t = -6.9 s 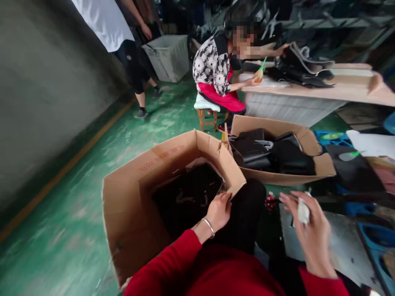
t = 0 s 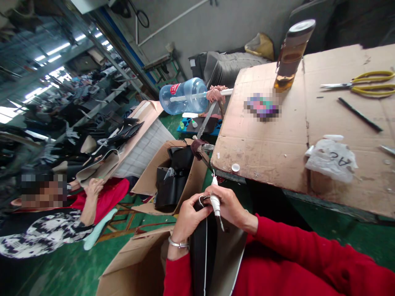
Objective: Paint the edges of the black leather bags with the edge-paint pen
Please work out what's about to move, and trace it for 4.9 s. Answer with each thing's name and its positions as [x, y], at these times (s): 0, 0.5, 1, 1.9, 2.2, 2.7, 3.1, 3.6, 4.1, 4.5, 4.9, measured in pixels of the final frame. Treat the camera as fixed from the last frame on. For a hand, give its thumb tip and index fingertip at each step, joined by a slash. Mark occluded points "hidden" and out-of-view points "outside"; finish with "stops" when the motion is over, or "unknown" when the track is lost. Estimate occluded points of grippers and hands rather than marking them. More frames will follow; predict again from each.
white edge-paint pen: [215, 202] [219, 197] [274, 168] [258, 166] [259, 165] [266, 163] [266, 164] [267, 163] [265, 163] [260, 167] [260, 167]
black leather bag with cream lining: [211, 251] [214, 251] [228, 231] [240, 222] [240, 221] [244, 222] [246, 224] [249, 227] [243, 225] stops
left hand: [213, 207]/[211, 197] [209, 201]/[209, 200] [222, 193]/[222, 194] [239, 181]/[237, 184] [239, 182]/[236, 182] [244, 184]/[241, 185] [245, 185]/[243, 185] [249, 187]/[246, 192] [239, 183]/[237, 182] [238, 183]/[235, 179] [237, 182]/[234, 178]
right hand: [205, 200]/[206, 200] [206, 196]/[209, 193] [254, 166]/[249, 163] [244, 169]/[246, 168] [245, 167]/[246, 168] [253, 169]/[254, 172] [251, 170]/[253, 175] [254, 169]/[255, 176] [250, 165]/[250, 167] [245, 170]/[245, 169] [244, 170]/[245, 169]

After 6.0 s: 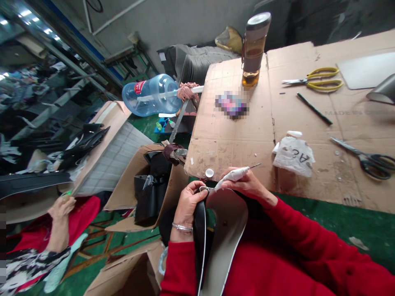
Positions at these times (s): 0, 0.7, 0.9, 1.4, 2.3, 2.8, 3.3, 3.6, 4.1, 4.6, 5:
white edge-paint pen: [235, 174] [235, 182] [238, 177] [244, 169] [250, 172] [249, 175] [187, 262] [175, 276] [185, 270] [189, 252] [191, 244]
black leather bag with cream lining: [217, 240] [218, 244] [218, 243] [213, 246] outside outside outside outside outside outside outside
left hand: [209, 191]/[204, 187] [209, 190]/[203, 187] [208, 191]/[201, 188] [200, 195]/[191, 190] outside outside outside outside outside outside outside
right hand: [222, 186]/[221, 183] [221, 197]/[218, 190] [223, 188]/[220, 184] [227, 172]/[224, 166] [234, 170]/[232, 161] [234, 173]/[233, 165] [177, 283]/[165, 265] [177, 288]/[165, 291] [182, 278]/[173, 276] [186, 267]/[178, 258] [186, 258]/[182, 244]

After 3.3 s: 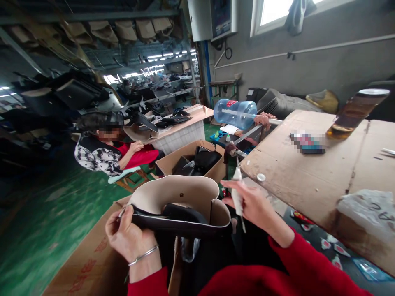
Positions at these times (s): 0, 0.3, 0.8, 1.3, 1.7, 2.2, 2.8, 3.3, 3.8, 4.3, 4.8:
white edge-paint pen: [237, 196] [213, 208] [217, 212] [224, 206] [229, 202] [228, 202] [233, 202] [252, 179] [254, 202] [258, 197] [255, 195]
black leather bag with cream lining: [180, 210] [182, 221] [183, 229] [187, 227] [186, 220] [188, 222] [192, 227] [194, 227] [237, 250] [238, 241] [243, 245]
left hand: [133, 204]/[121, 215] [130, 211]/[122, 219] [135, 219]/[124, 221] [139, 219]/[125, 219] [138, 221]/[123, 222] [132, 231]/[132, 226] [135, 214]/[146, 207] unknown
right hand: [224, 202]/[223, 188] [208, 217]/[204, 209] [211, 217]/[208, 209] [217, 214]/[215, 204] [220, 209]/[222, 198] [217, 206]/[221, 198] [220, 202]/[224, 198] [236, 180]/[243, 178] [241, 204]/[246, 201] [246, 197]/[250, 194] [244, 194]/[249, 192]

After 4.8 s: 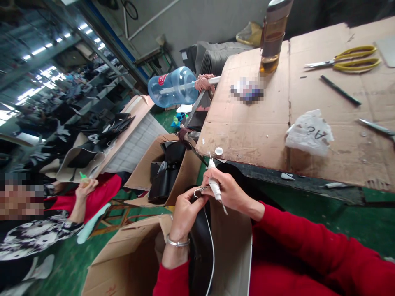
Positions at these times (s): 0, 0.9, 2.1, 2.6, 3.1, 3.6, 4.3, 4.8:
white edge-paint pen: [214, 183] [242, 144] [245, 143] [242, 145] [247, 141] [240, 145] stops
black leather bag with cream lining: [219, 248] [230, 210] [232, 205] stops
left hand: [209, 194]/[208, 188] [218, 167]/[217, 167] [225, 166]/[224, 167] [226, 167]/[226, 168] [226, 169]/[224, 172] [221, 166]/[221, 167] [218, 164]/[216, 165] [218, 164]/[216, 164]
right hand: [202, 190]/[207, 185] [227, 148]/[229, 147] [232, 148]/[234, 157] [230, 151]/[233, 159] [234, 145]/[234, 152] [226, 150]/[227, 150] [226, 149]/[227, 150] [229, 155]/[229, 157]

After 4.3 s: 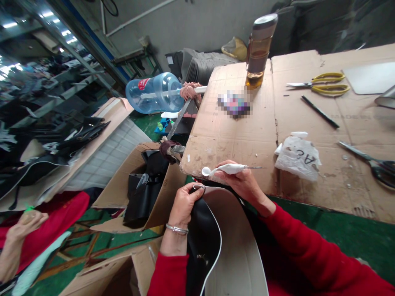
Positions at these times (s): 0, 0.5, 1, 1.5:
right hand: [216, 174]/[216, 174] [219, 183]/[219, 185] stops

